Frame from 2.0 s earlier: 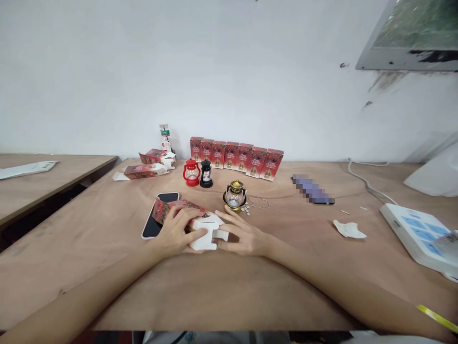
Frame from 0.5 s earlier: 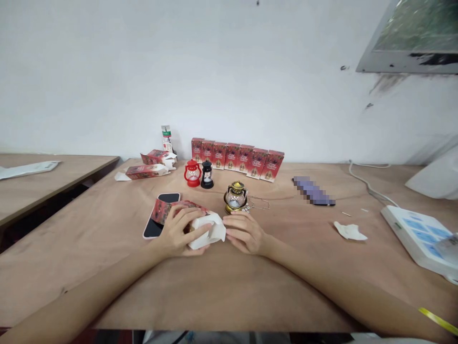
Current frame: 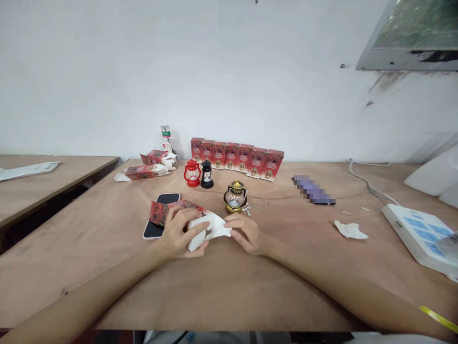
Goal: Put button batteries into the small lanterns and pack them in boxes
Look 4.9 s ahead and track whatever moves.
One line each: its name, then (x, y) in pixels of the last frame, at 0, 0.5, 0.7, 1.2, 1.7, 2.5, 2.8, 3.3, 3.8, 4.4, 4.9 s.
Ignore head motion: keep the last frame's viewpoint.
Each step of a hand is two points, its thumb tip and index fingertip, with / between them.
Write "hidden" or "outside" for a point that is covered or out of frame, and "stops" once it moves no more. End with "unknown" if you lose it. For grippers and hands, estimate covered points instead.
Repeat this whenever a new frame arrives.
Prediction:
red lantern packaging box: (186, 219) (186, 219) (186, 219) (197, 219) (195, 209) (201, 211) (203, 214) (208, 218) (208, 220) (215, 225) (216, 221)
small gold lantern: (236, 197) (236, 197) (236, 197) (236, 197) (236, 197) (236, 197) (233, 200) (269, 243) (228, 194) (221, 182) (215, 193)
left hand: (204, 237)/(208, 225) (209, 241)/(213, 233) (210, 243)/(212, 232) (215, 255)/(216, 251) (196, 212)/(173, 179) (193, 220)/(182, 182) (200, 233)/(194, 190) (205, 238)/(205, 197) (210, 242)/(211, 201) (213, 243)/(198, 197) (212, 232)/(192, 189)
right hand: (232, 233)/(223, 228) (215, 242)/(218, 234) (215, 242)/(220, 230) (213, 256)/(208, 224) (218, 242)/(201, 242) (236, 204)/(250, 180) (232, 207)/(236, 187) (289, 215)/(236, 207) (256, 160)/(213, 176) (223, 176)/(225, 170) (212, 207)/(211, 180)

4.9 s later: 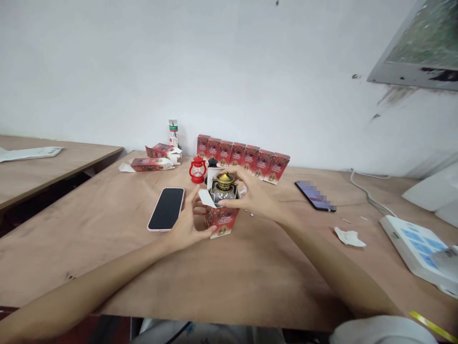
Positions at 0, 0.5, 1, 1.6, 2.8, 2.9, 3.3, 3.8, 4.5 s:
red lantern packaging box: (223, 217) (224, 217) (221, 217) (221, 215) (290, 173) stops
small gold lantern: (225, 189) (226, 200) hidden hidden hidden hidden hidden hidden hidden
left hand: (216, 228)/(200, 184) (213, 229)/(217, 194) (209, 228)/(215, 196) (209, 225)/(208, 189) (213, 240)/(219, 219) (214, 240)/(220, 219) unknown
right hand: (220, 204)/(220, 177) (229, 205)/(225, 196) (225, 196)/(225, 169) (226, 200)/(223, 201) (292, 173)/(295, 161) (291, 172)/(298, 160) unknown

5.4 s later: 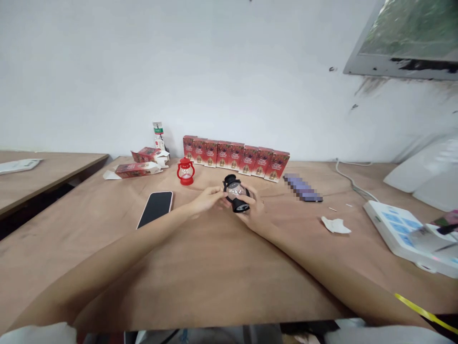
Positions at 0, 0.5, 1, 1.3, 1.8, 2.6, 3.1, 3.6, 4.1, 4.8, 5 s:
small black lantern: (235, 193) (235, 193) (232, 196) (215, 230) (192, 197) (191, 191) (202, 199) (204, 199) (207, 204) (213, 211) (212, 211)
smartphone in pink case: (156, 209) (155, 213) (147, 208) (142, 205) stops
left hand: (227, 191)/(225, 198) (171, 204)/(155, 192) unknown
right hand: (233, 207)/(235, 197) (237, 205)/(237, 194) (233, 208)/(236, 194) (218, 232)/(214, 216) (240, 230)/(244, 208) (211, 207)/(209, 197) (221, 215)/(212, 214) (214, 222)/(210, 221) (216, 218)/(215, 222) (221, 217)/(216, 223) (220, 218)/(212, 220)

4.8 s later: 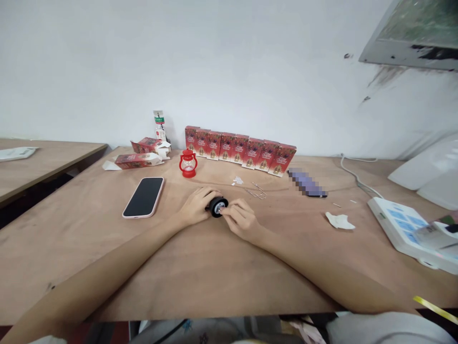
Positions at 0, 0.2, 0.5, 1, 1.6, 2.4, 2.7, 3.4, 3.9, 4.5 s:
small black lantern: (216, 204) (215, 204) (209, 193) (209, 192) (218, 207) (207, 191) (215, 201) (217, 205) stops
left hand: (211, 208)/(221, 199) (211, 207)/(221, 198) (212, 199)/(212, 187) (212, 198)/(212, 187) (218, 210)/(225, 201) (213, 195)/(210, 183) (215, 205)/(219, 195) (216, 208)/(223, 199) stops
right hand: (225, 211)/(220, 216) (224, 212)/(216, 213) (225, 212)/(219, 215) (218, 214)/(214, 210) (225, 209)/(224, 212) (228, 204)/(227, 202) (227, 208)/(228, 214) (226, 209)/(224, 213) (226, 208)/(223, 215) (226, 205)/(229, 211)

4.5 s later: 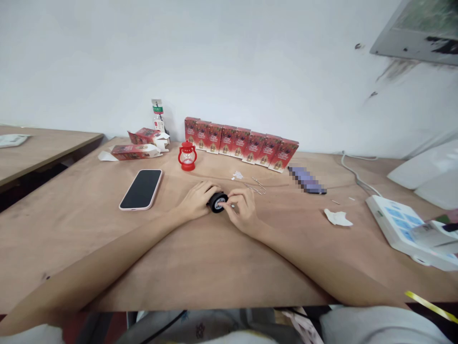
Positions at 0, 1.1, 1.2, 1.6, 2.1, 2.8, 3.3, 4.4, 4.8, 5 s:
small black lantern: (217, 201) (213, 192) (213, 192) (213, 192) (214, 194) (214, 193) (216, 198) (215, 202) (214, 197) (210, 192)
white battery cover: (238, 176) (237, 181) (237, 182) (237, 180) (223, 195) (222, 193) (221, 199) (219, 205) stops
left hand: (213, 202)/(221, 194) (212, 198)/(217, 185) (212, 198)/(217, 185) (211, 198)/(217, 185) (210, 199)/(217, 188) (210, 199)/(217, 187) (214, 201)/(220, 192) (215, 202)/(221, 193) (212, 199)/(220, 184) (210, 195)/(215, 177)
right hand: (225, 199)/(228, 205) (240, 185)/(237, 179) (239, 185)/(237, 179) (237, 184)/(235, 184) (230, 204)/(221, 204) (231, 202)/(217, 200) (228, 203)/(221, 202) (221, 202)/(224, 201) (223, 206)/(218, 197) (222, 207)/(216, 200)

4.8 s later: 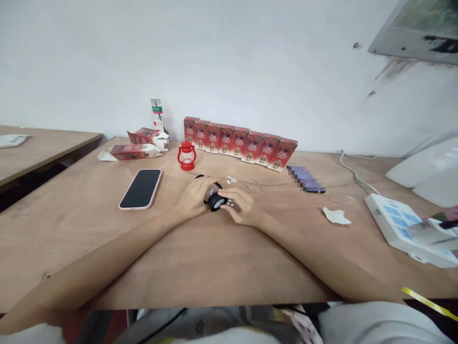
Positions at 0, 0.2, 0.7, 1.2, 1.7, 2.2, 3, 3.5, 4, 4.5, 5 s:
white battery cover: (218, 204) (217, 202) (217, 197) (217, 193) (216, 193) (217, 193) (220, 194) stops
left hand: (211, 198)/(219, 183) (209, 194)/(214, 177) (210, 194)/(215, 178) (207, 192)/(210, 176) (207, 193)/(209, 177) (207, 194)/(210, 178) (210, 194)/(210, 181) stops
right hand: (223, 205)/(218, 196) (222, 206)/(215, 199) (222, 206)/(215, 202) (240, 181)/(233, 177) (235, 185)/(227, 179) (233, 185)/(227, 182) (228, 202)/(225, 206) (227, 202)/(225, 206) (226, 203)/(223, 206) stops

